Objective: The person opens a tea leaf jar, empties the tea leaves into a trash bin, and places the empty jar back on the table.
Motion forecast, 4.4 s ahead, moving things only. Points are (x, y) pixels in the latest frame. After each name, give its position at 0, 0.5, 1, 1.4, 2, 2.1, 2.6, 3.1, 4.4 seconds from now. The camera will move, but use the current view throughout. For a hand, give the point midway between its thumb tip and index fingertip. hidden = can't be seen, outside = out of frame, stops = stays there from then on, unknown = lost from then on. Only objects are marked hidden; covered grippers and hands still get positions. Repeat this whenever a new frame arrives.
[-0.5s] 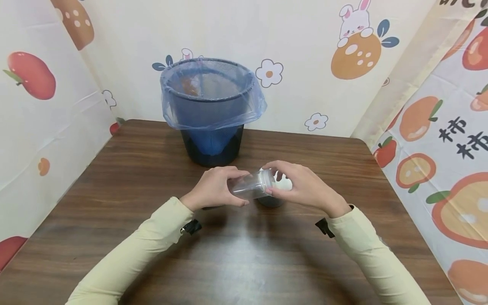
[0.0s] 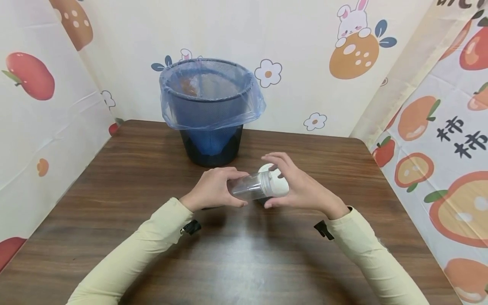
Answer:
right hand: (264, 181) (261, 185) (260, 188) (260, 183) (260, 180) (260, 183) (258, 190) (259, 182) (261, 186)

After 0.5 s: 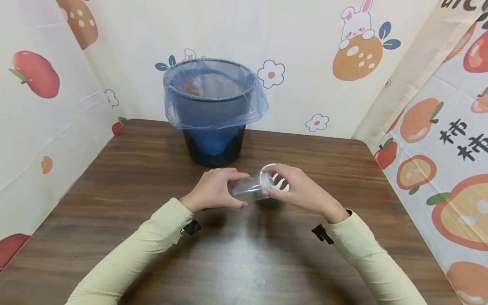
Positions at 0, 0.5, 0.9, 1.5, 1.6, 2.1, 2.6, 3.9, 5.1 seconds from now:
clear plastic jar: (242, 190) (241, 189) (241, 190) (241, 190) (240, 191) (238, 191) (237, 190) (237, 191) (231, 187)
small translucent jar lid: (266, 185) (265, 185) (266, 185) (265, 186) (266, 187) (262, 188) (262, 185) (264, 186) (303, 163)
left hand: (249, 193) (248, 192) (248, 193) (248, 194) (248, 195) (245, 195) (244, 194) (244, 194) (237, 189)
right hand: (263, 185) (262, 188) (262, 184) (263, 180) (263, 183) (260, 190) (261, 182) (263, 186) (301, 161)

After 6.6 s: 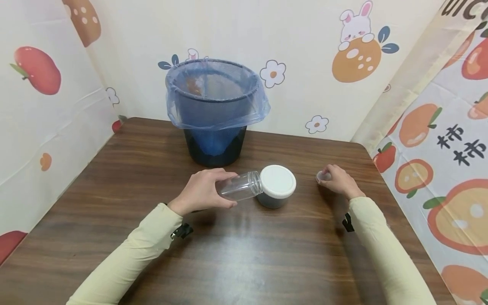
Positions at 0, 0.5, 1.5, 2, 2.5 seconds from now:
clear plastic jar: (230, 189) (232, 189) (218, 180) (203, 159) (193, 120)
left hand: (237, 192) (240, 193) (226, 181) (211, 159) (203, 120)
right hand: (323, 178) (322, 178) (322, 155) (306, 122) (297, 98)

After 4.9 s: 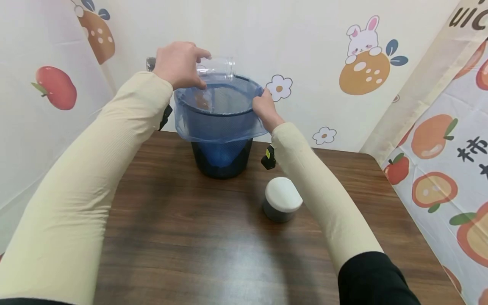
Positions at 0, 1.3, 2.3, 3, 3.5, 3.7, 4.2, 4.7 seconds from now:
clear plastic jar: (192, 69) (192, 75) (192, 79) (190, 78) (190, 75) (191, 75) (193, 76) (196, 79)
dark tea leaves: (151, 64) (156, 68) (209, 90) (209, 92) (209, 93) (209, 93) (213, 92) (215, 90)
left hand: (205, 68) (203, 78) (204, 83) (201, 83) (201, 78) (201, 78) (202, 80) (204, 82)

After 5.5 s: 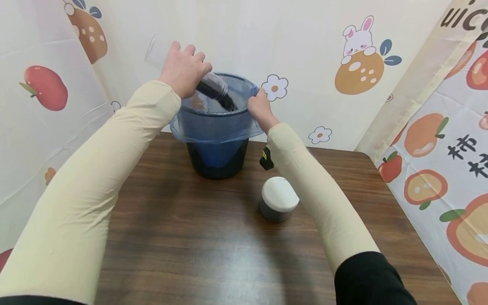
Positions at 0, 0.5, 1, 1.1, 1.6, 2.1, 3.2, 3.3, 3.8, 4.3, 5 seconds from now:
dark tea leaves: (217, 95) (209, 90) (208, 92) (207, 92) (212, 100) (207, 101) hidden hidden hidden hidden hidden
right hand: (258, 91) (258, 91) (259, 91) (259, 91) (258, 92) (258, 92) (256, 91) (256, 91) (256, 91) (257, 91) (255, 78)

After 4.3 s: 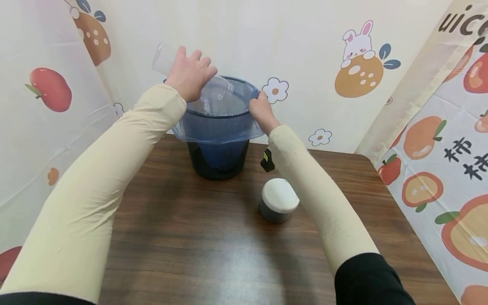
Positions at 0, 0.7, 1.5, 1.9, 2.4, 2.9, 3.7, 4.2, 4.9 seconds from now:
clear plastic jar: (194, 73) (193, 74) (215, 66) (222, 73) (224, 99) (226, 142) (227, 170) (226, 178) (225, 181)
left hand: (201, 77) (201, 71) (221, 58) (227, 64) (232, 91) (230, 134) (228, 166) (227, 175) (226, 179)
right hand: (258, 93) (256, 80) (229, 53) (230, 54) (231, 79) (230, 126) (227, 161) (226, 171) (225, 175)

